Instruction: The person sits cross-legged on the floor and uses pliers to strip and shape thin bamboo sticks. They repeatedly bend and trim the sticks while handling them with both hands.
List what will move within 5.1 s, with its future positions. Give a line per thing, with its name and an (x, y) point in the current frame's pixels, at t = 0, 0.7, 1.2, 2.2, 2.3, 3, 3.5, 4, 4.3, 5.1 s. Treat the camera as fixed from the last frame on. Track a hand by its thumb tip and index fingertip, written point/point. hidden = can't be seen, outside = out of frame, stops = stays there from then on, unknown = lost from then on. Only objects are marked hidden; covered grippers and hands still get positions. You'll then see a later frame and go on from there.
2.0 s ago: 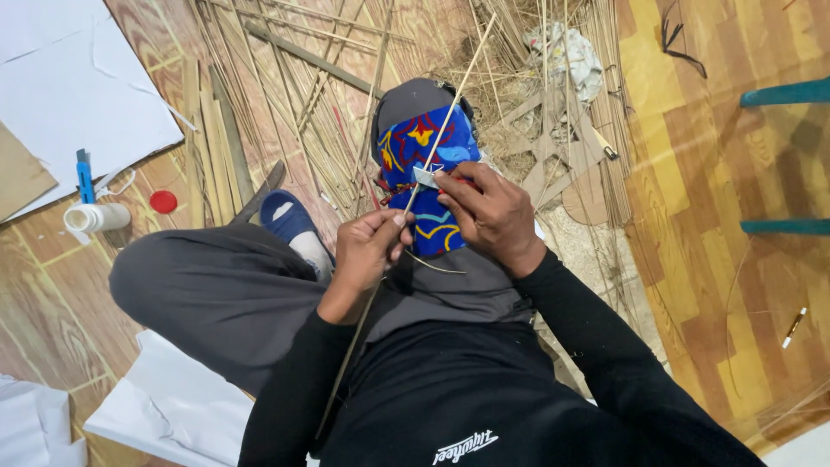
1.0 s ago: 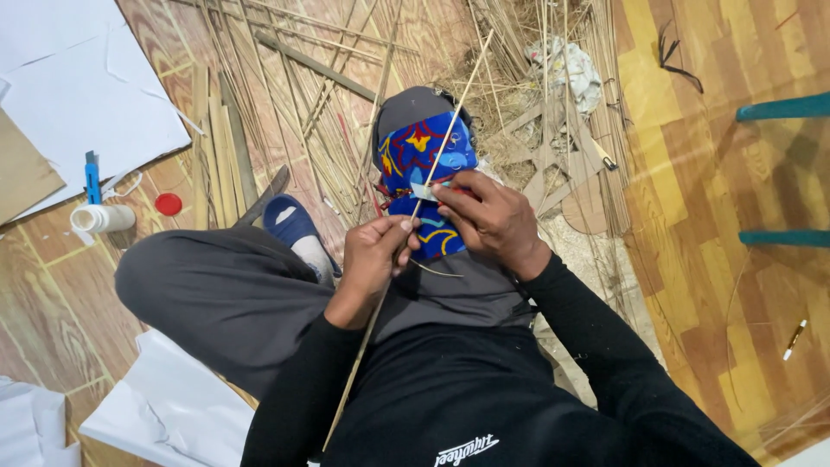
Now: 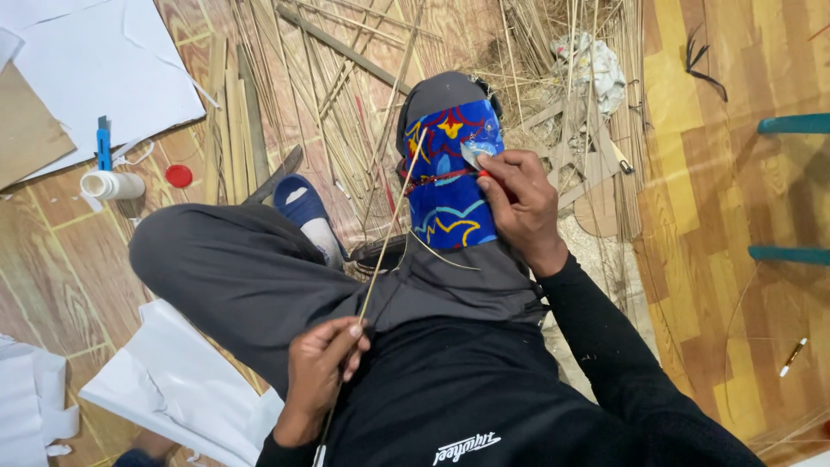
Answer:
thin bamboo stick: (366, 305) (433, 234) (430, 239) (434, 203) (434, 204) (433, 208) (410, 249) (425, 217) (412, 241) (380, 301)
red utility knife: (489, 175) (488, 208) (521, 160) (473, 192) (474, 191) (475, 193) (479, 186) stops
left hand: (358, 326)/(365, 322) (421, 260)/(421, 252) (422, 254)/(423, 246) (438, 194)/(441, 192) (437, 197)/(440, 195) (437, 198)/(441, 197) (412, 242)/(415, 238) (424, 216)/(429, 214) (412, 236)/(415, 234) (374, 311)/(379, 305)
right hand: (483, 178)/(483, 157) (456, 193)/(459, 190) (496, 137)/(492, 137) (465, 194)/(463, 182) (465, 194)/(463, 181) (466, 196)/(464, 184) (470, 190)/(468, 177) (466, 192)/(466, 180) (465, 192)/(464, 179) (469, 189)/(471, 174)

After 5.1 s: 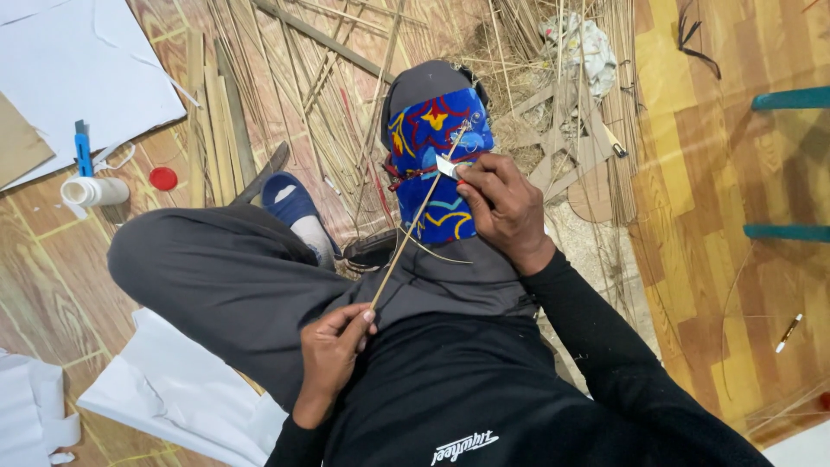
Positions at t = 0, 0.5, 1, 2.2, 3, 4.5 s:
thin bamboo stick: (375, 301) (341, 280) (377, 226) (443, 184) (428, 197) (424, 195)
red utility knife: (469, 182) (504, 167) (426, 216) (466, 194) stops
left hand: (369, 311)/(374, 304) (338, 302)/(339, 294) (375, 233)/(375, 225) (439, 186)/(443, 185) (424, 198)/(430, 196) (420, 199)/(428, 196)
right hand: (459, 184)/(461, 169) (512, 162)/(491, 138) (393, 211)/(389, 201) (457, 200)/(456, 183) (451, 191)/(449, 177) (454, 194)/(453, 180)

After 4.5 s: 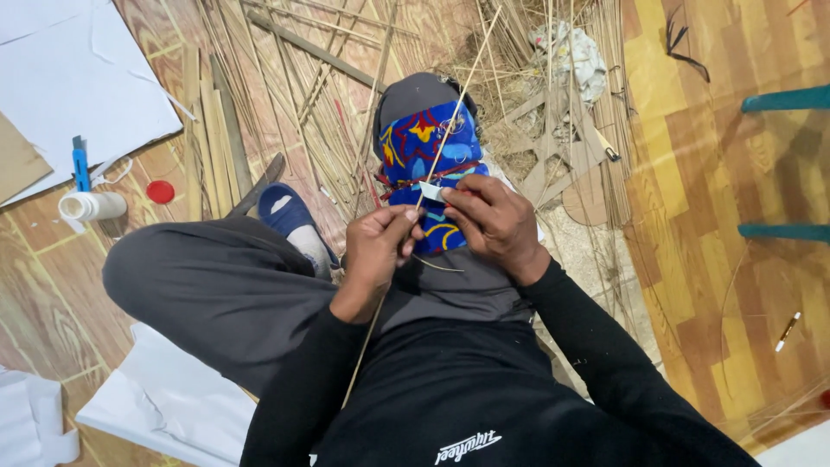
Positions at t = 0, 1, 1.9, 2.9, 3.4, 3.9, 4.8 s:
thin bamboo stick: (418, 208) (388, 281) (416, 218) (350, 344) (359, 278) (370, 294) (376, 311)
red utility knife: (455, 201) (464, 186) (453, 201) (465, 184) (429, 216) (426, 205) (471, 163)
left hand: (413, 212)/(421, 208) (383, 290)/(389, 284) (414, 219)/(422, 218) (340, 373)/(352, 369) (361, 296)/(361, 287) (372, 308)/(369, 301) (378, 325)/(378, 316)
right hand: (446, 207)/(444, 193) (457, 190)/(456, 172) (442, 205)/(440, 192) (459, 189)/(460, 173) (397, 208)/(386, 203) (389, 197)/(389, 197) (442, 148)/(437, 148)

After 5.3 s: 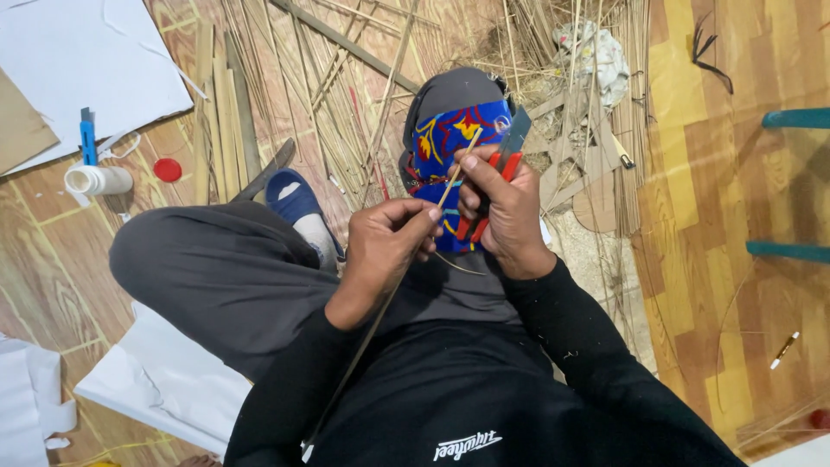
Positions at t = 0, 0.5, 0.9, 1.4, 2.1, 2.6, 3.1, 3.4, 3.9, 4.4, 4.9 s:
thin bamboo stick: (393, 288) (404, 278) (418, 275) (420, 275) (418, 269) (415, 269) (415, 279) (412, 275) (403, 274) (396, 277) (388, 253)
red utility knife: (499, 173) (515, 167) (531, 160) (537, 164) (521, 165) (519, 158) (518, 161) (516, 164) (494, 180) (480, 174) (468, 163)
left hand: (435, 209)/(438, 204) (441, 224)/(443, 221) (440, 246)/(439, 235) (435, 253)/(435, 243) (430, 255)/(426, 243) (426, 254)/(424, 245) (426, 262)/(425, 256) (423, 263)/(420, 255) (414, 255)/(412, 249) (403, 254)/(401, 248) (396, 234)/(394, 227)
right hand: (465, 157)/(462, 152) (484, 151)/(480, 147) (501, 144)/(496, 139) (502, 145)/(507, 128) (501, 148)/(494, 136) (496, 139)/(491, 125) (493, 148)/(489, 139) (493, 150)/(485, 136) (457, 167)/(453, 157) (444, 160)/(441, 149) (434, 149)/(428, 143)

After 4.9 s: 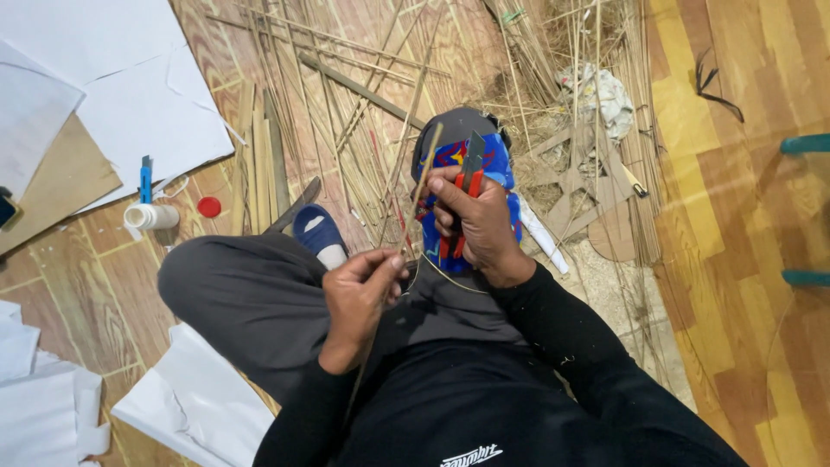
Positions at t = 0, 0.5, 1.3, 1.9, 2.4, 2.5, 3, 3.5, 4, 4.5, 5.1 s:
thin bamboo stick: (393, 275) (322, 195) (343, 196) (377, 147) (450, 168) (449, 166) (448, 163) (473, 149) (468, 160) (454, 188) (402, 285)
red utility knife: (464, 192) (388, 238) (399, 230) (523, 92) (472, 195) (471, 192) (513, 120) (489, 180) stops
left hand: (400, 258)/(399, 252) (310, 99)/(309, 99) (232, 50)/(241, 25) (283, 202)/(289, 200) (428, 222)/(432, 218) (425, 223)/(430, 220) (432, 210)/(437, 210) (460, 184)/(464, 185) (452, 198)/(457, 199) (418, 250)/(425, 247) (363, 357)/(373, 355)
right hand: (432, 179)/(428, 175) (352, 240)/(344, 230) (364, 246)/(371, 238) (478, 88)/(492, 76) (437, 191)/(434, 182) (436, 189)/(434, 183) (491, 108)/(485, 106) (482, 185)/(479, 169) (479, 179)/(476, 163) stops

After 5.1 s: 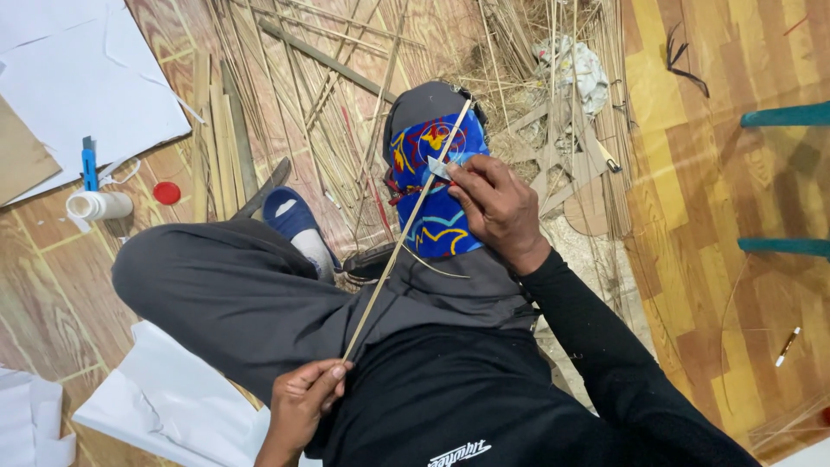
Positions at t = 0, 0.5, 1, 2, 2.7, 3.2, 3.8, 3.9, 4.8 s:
thin bamboo stick: (377, 291) (363, 328) (342, 390) (440, 161) (435, 158) (433, 161) (421, 188) (412, 205) hidden
red utility knife: (462, 182) (457, 182) (463, 177) (505, 180) (454, 175) (453, 176) (457, 174) (457, 172) (467, 163)
left hand: (340, 368)/(351, 364) (330, 403)/(340, 399) (321, 453)/(326, 447) (425, 200)/(423, 199) (421, 198)/(422, 198) (417, 205)/(419, 205) (387, 264)/(389, 262) (380, 277)/(381, 275) unknown
right hand: (451, 188)/(451, 166) (447, 190)/(449, 171) (457, 176)/(458, 160) (499, 177)/(500, 156) (446, 178)/(442, 164) (444, 180)/(442, 166) (447, 177)/(446, 161) (448, 176)/(446, 161) (463, 165)/(464, 146)

